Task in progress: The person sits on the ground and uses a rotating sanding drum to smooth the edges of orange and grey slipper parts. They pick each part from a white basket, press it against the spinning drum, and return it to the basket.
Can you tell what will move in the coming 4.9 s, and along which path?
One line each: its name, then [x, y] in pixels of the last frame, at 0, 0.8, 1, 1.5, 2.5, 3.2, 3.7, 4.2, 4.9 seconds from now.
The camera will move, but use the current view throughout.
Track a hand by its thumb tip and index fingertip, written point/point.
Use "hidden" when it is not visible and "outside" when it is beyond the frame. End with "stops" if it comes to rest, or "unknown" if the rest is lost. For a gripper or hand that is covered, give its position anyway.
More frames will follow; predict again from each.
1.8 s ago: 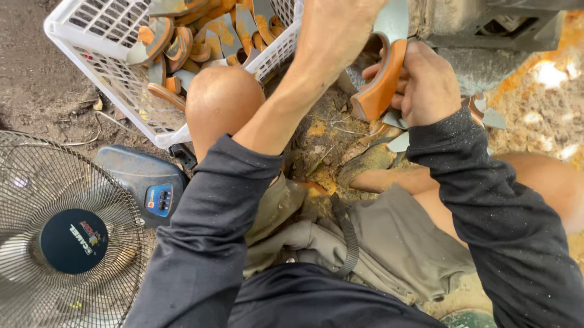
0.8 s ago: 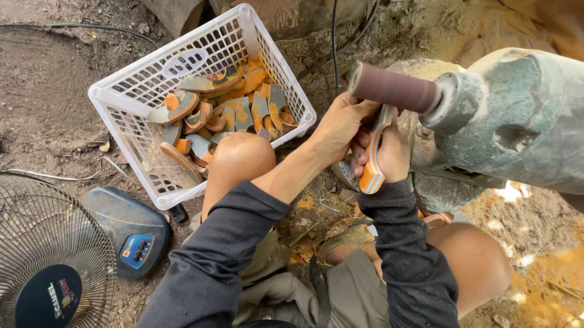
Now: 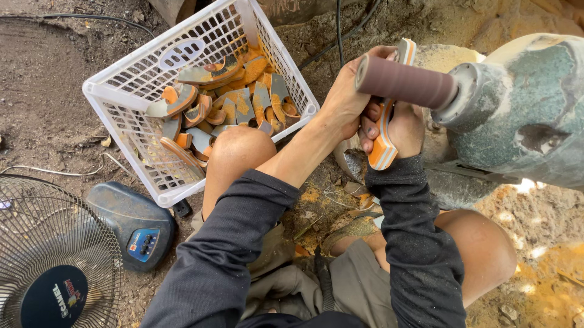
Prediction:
orange-handled grey curved piece: [388, 109] [385, 150] [385, 157] [387, 134] [388, 149] [381, 136] [389, 102] [377, 137] [364, 209]
left hand: [391, 56]/[400, 54] [387, 103]/[405, 93] [386, 108]/[406, 102] [385, 78]/[400, 84] [384, 99]/[402, 85] [381, 86]/[390, 81] [390, 51]/[399, 41] [385, 89]/[393, 78] [255, 86]/[255, 86]
right hand: [410, 82]/[379, 99] [409, 123]/[371, 141] [410, 132]/[376, 145] [410, 102]/[388, 107] [409, 126]/[387, 124] [398, 111]/[371, 119] [407, 81]/[379, 82] [393, 117]/[363, 124] [376, 214]/[379, 202]

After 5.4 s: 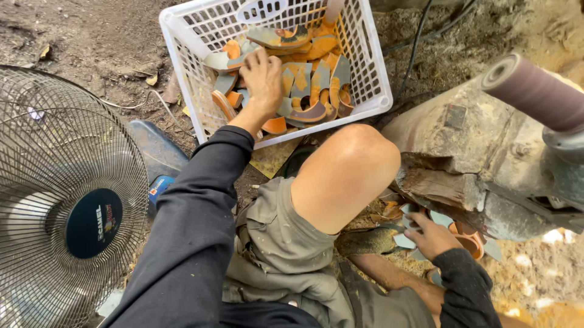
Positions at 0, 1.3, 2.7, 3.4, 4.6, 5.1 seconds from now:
orange-handled grey curved piece: [412, 221] [460, 253] hidden hidden hidden hidden
black-handled grey curved piece with orange stripes: hidden [441, 136] [459, 120] [478, 89] [444, 142] [443, 138]
left hand: [271, 75]/[268, 60] [483, 125]/[495, 120] [482, 82]/[478, 95] [501, 61]/[488, 62] [477, 126]/[488, 123] [485, 122]/[491, 115]
right hand: [407, 232]/[411, 216] [418, 154]/[411, 154] [449, 143]/[445, 144] [457, 127]/[454, 124] [417, 154]/[409, 159] [399, 141]/[412, 123]

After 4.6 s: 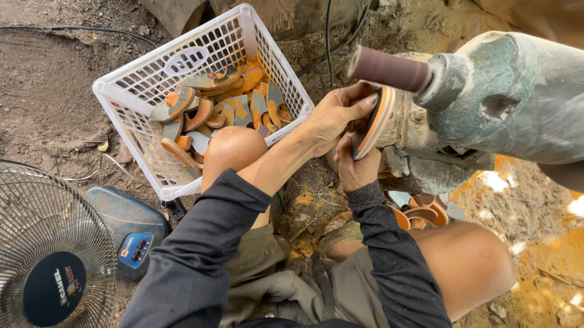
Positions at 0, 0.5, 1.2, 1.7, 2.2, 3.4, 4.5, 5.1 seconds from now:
black-handled grey curved piece with orange stripes: [373, 123] [373, 120] [375, 112] [379, 88] [372, 103] [365, 119] [373, 87] [369, 101]
left hand: [373, 101]/[383, 96] [378, 96]/[387, 89] [374, 76]/[377, 81] [376, 34]/[383, 42] [372, 67]/[381, 67] [376, 95]/[375, 98] [371, 40]/[378, 49] [365, 71]/[377, 58]
right hand: [345, 138]/[341, 144] [326, 131]/[335, 113] [342, 130]/[337, 128] [359, 99]/[354, 102] [346, 118]/[340, 124] [317, 130]/[315, 115] [347, 99]/[342, 94] [336, 118]/[331, 114]

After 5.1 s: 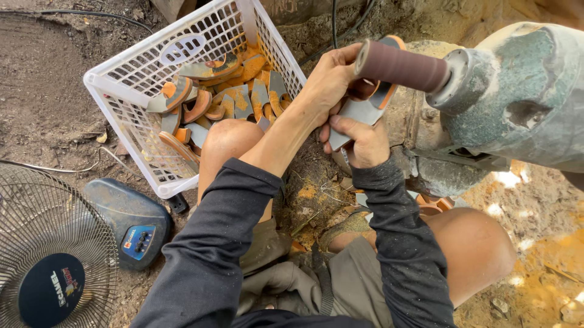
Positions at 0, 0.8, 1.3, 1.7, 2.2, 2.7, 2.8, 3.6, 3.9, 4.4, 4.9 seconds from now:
black-handled grey curved piece with orange stripes: [373, 100] [378, 135] [382, 132] [383, 132] [379, 132] [381, 112] [385, 100] [386, 99] [382, 122] [384, 134] [385, 126]
left hand: [369, 67]/[382, 53] [372, 113]/[388, 94] [371, 106]/[391, 92] [378, 102]/[398, 87] [375, 94]/[389, 76] [377, 67]/[383, 55] [378, 57]/[384, 49] [380, 61]/[386, 52] [376, 82]/[387, 72] [367, 102]/[388, 89] [371, 94]/[388, 78]
right hand: [337, 119]/[332, 114] [364, 168]/[379, 135] [392, 144]/[384, 147] [393, 144]/[382, 146] [389, 138]/[371, 140] [393, 115]/[374, 126] [395, 106]/[377, 117] [396, 110]/[375, 120] [396, 131]/[374, 140] [401, 144]/[393, 152] [404, 136]/[395, 144]

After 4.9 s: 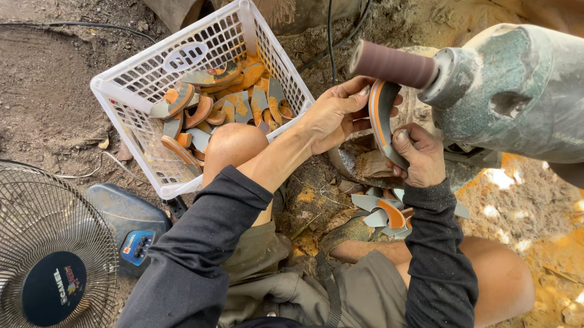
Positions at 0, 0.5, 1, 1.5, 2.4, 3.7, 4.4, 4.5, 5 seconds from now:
black-handled grey curved piece with orange stripes: [382, 123] [385, 107] [391, 65] [388, 116] [382, 129] [367, 127] [371, 127] [372, 127] [373, 135]
left hand: [368, 91]/[384, 76] [375, 58]/[386, 62] [385, 24]/[401, 25] [380, 67]/[389, 68] [369, 106]/[379, 89] [377, 78]/[386, 81] [378, 80]/[390, 85] [377, 85]/[391, 85] [376, 95]/[390, 91]
right hand: [400, 132]/[392, 141] [401, 109]/[383, 124] [402, 88]/[387, 86] [405, 114]/[390, 126] [403, 140]/[374, 127] [390, 95]/[365, 109] [389, 105]/[364, 115] [390, 112]/[365, 120] [391, 119]/[364, 131]

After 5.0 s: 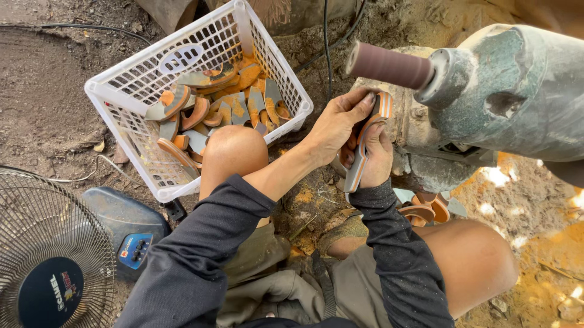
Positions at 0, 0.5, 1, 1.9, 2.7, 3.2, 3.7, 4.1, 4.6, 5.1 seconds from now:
black-handled grey curved piece with orange stripes: [367, 138] [365, 126] [365, 129] [398, 54] [398, 54] [400, 55] [376, 96] [387, 90] [379, 113] [383, 112]
left hand: [370, 99]/[384, 95] [372, 79]/[383, 83] [368, 85]/[379, 75] [378, 70]/[385, 65] [375, 81]/[382, 81] [375, 85]/[383, 81] [369, 80]/[377, 76] [374, 68]/[380, 71] [365, 97]/[378, 93] [370, 90]/[381, 89]
right hand: [385, 124]/[359, 134] [387, 98]/[362, 116] [384, 119]/[353, 133] [365, 101]/[362, 108] [364, 109]/[366, 113] [368, 106]/[366, 113] [359, 124]/[355, 142] [374, 108]/[389, 112] [374, 132]/[386, 141] [379, 126]/[392, 134]

